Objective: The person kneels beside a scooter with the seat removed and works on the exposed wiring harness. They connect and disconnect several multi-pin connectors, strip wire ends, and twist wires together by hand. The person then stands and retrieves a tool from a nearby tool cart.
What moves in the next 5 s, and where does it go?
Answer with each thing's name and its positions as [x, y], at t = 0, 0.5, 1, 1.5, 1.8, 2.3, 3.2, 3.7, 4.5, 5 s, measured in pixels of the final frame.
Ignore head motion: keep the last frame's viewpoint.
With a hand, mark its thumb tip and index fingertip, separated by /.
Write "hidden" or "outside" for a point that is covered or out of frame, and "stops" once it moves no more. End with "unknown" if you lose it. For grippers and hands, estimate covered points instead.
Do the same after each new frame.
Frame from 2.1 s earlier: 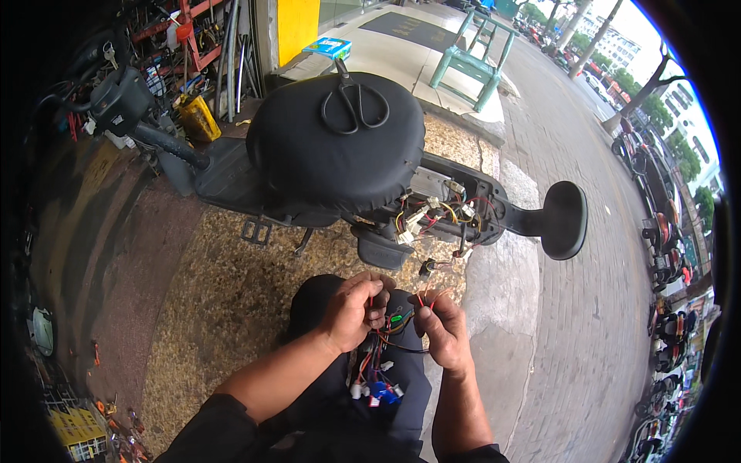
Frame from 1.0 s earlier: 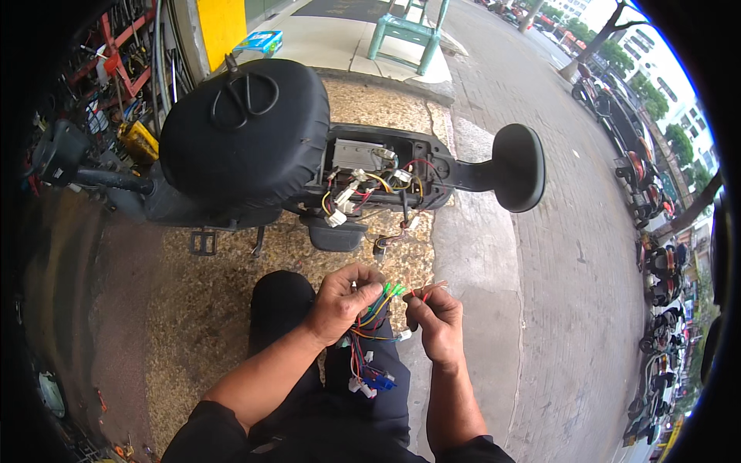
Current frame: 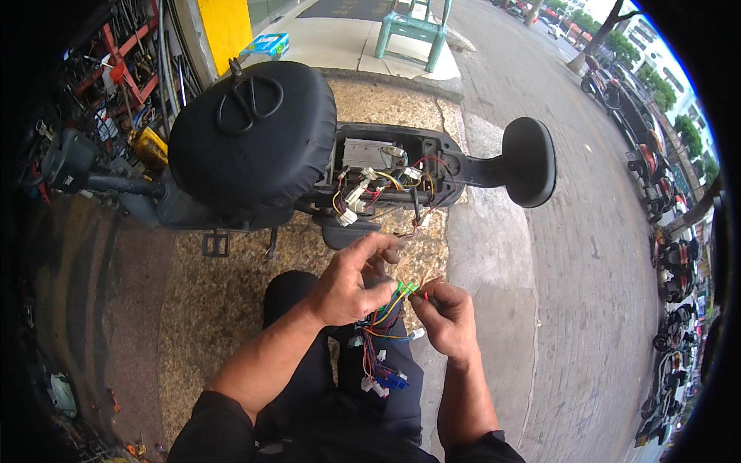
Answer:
multicolored wiring harness with connectors: [375, 336] [379, 333] [387, 347] [385, 351] stops
white plug with short red wires: [426, 294] [447, 298] [423, 311] [415, 315] [412, 316] [411, 313] [414, 313] [412, 312] stops
left hand: [391, 283]/[401, 259] [371, 273]/[368, 271] [392, 326]/[391, 320] [394, 318]/[391, 318] [394, 317]/[393, 317] [392, 314]/[392, 316] [387, 313]/[388, 315] [385, 314]/[387, 318] [384, 319]/[381, 315] [389, 322]/[386, 318]
right hand: [414, 300]/[414, 302] [431, 306]/[432, 311] [412, 322]/[409, 313] [406, 326]/[414, 319] [401, 327]/[411, 323] [400, 321]/[403, 317] [397, 320]/[400, 314] [395, 319]/[394, 315] [398, 316]/[401, 318] [398, 320]/[401, 315]

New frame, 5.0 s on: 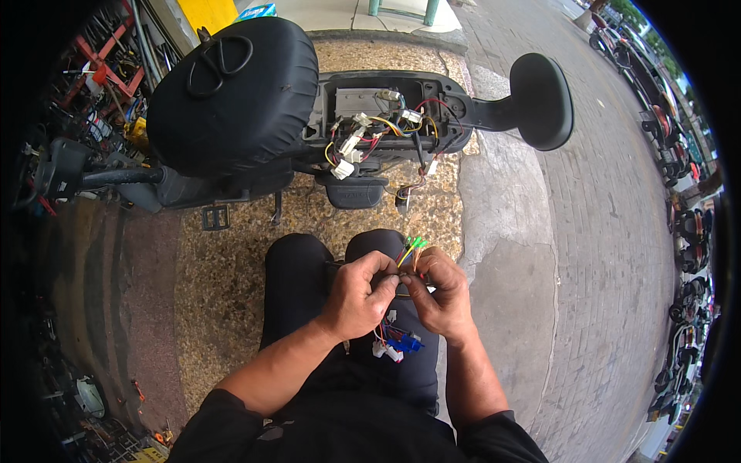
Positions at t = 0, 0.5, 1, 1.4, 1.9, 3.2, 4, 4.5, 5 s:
white plug with short red wires: [417, 266] [419, 272] [421, 272] [418, 272] [416, 276] [413, 270] [401, 271] [413, 265] [391, 260]
left hand: [396, 281]/[393, 278] [392, 293]/[396, 286] [393, 288]/[388, 283] [394, 291]/[389, 289] [388, 285]/[385, 283] [386, 281]/[390, 280] [377, 275]/[381, 272] stops
right hand: [407, 279]/[409, 273] [404, 281]/[408, 282] [402, 281]/[408, 282] [399, 286]/[403, 286] [397, 287]/[404, 291] [407, 280]/[412, 271] [396, 283]/[400, 279] [403, 268]/[417, 250] [392, 282]/[390, 272]

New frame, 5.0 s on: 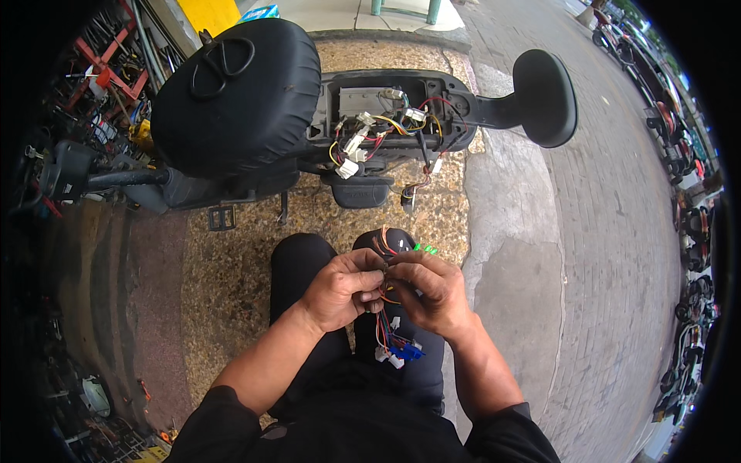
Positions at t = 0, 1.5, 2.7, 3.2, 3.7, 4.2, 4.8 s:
left hand: [380, 273]/[383, 271] [387, 288]/[395, 285] [387, 289]/[394, 294] [392, 287]/[389, 276] [396, 291]/[398, 279] [399, 290]/[399, 277] [397, 284]/[392, 274]
right hand: [397, 281]/[395, 271] [403, 294]/[406, 290] [408, 301]/[406, 292] [406, 293]/[402, 279] [409, 293]/[406, 285] [414, 293]/[412, 280] [413, 287]/[410, 281]

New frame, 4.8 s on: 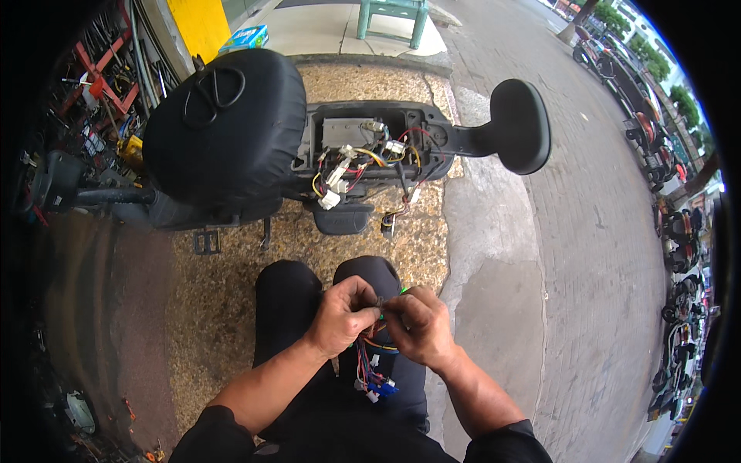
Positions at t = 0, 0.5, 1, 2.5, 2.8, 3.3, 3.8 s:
left hand: [378, 309]/[373, 301] [380, 317]/[382, 314] [382, 318]/[387, 310] [382, 306]/[377, 308] [379, 310]/[378, 309] [385, 310]/[388, 308] [396, 309]/[393, 310]
right hand: [393, 312]/[390, 306] [386, 317]/[388, 321] [398, 320]/[398, 313] [403, 311]/[407, 296] [405, 311]/[401, 296] [413, 318]/[407, 308] [409, 322]/[406, 314]

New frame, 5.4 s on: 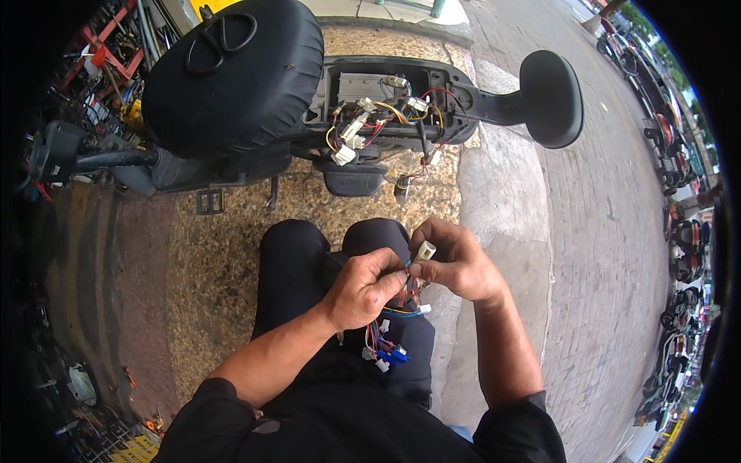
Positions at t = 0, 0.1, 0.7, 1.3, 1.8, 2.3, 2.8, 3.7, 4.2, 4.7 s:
white plug with short red wires: [425, 251] [425, 250] [412, 245] [387, 246] [360, 241] [349, 235] [362, 243] [350, 239] [332, 252] [333, 251]
left hand: [403, 276]/[403, 283] [403, 276]/[403, 283] [399, 266]/[405, 274] [394, 264]/[395, 263] [367, 248]/[369, 247] [357, 240]/[361, 240] [375, 259]/[377, 242] [374, 246]/[368, 239] [358, 259]/[352, 249] [358, 268]/[353, 258]
right hand: [410, 271]/[412, 251] [408, 269]/[411, 250] [407, 271]/[399, 238] [401, 264]/[390, 230] [396, 275]/[391, 250] [425, 263]/[424, 249] [411, 265]/[408, 257] [407, 275]/[403, 254] [386, 257]/[390, 247] [379, 271]/[371, 264]

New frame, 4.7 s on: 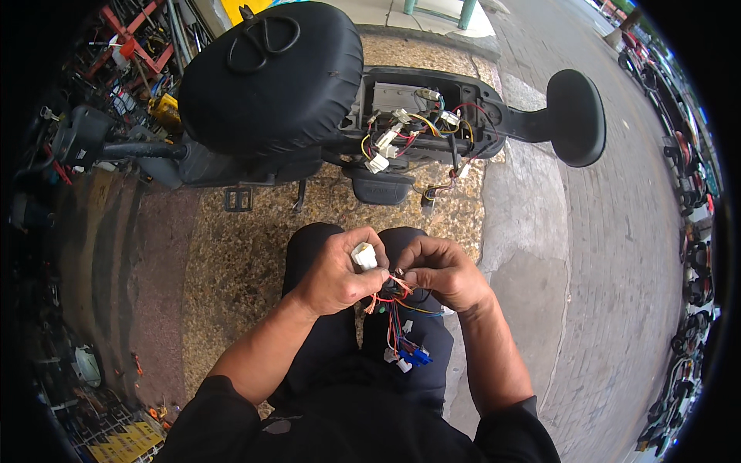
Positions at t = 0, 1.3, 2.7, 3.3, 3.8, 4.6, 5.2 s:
left hand: [386, 273]/[383, 263] [390, 271]/[383, 261] [387, 282]/[379, 266] [386, 275]/[376, 261] [384, 275]/[373, 262] [381, 268]/[367, 256] [386, 280]/[376, 268]

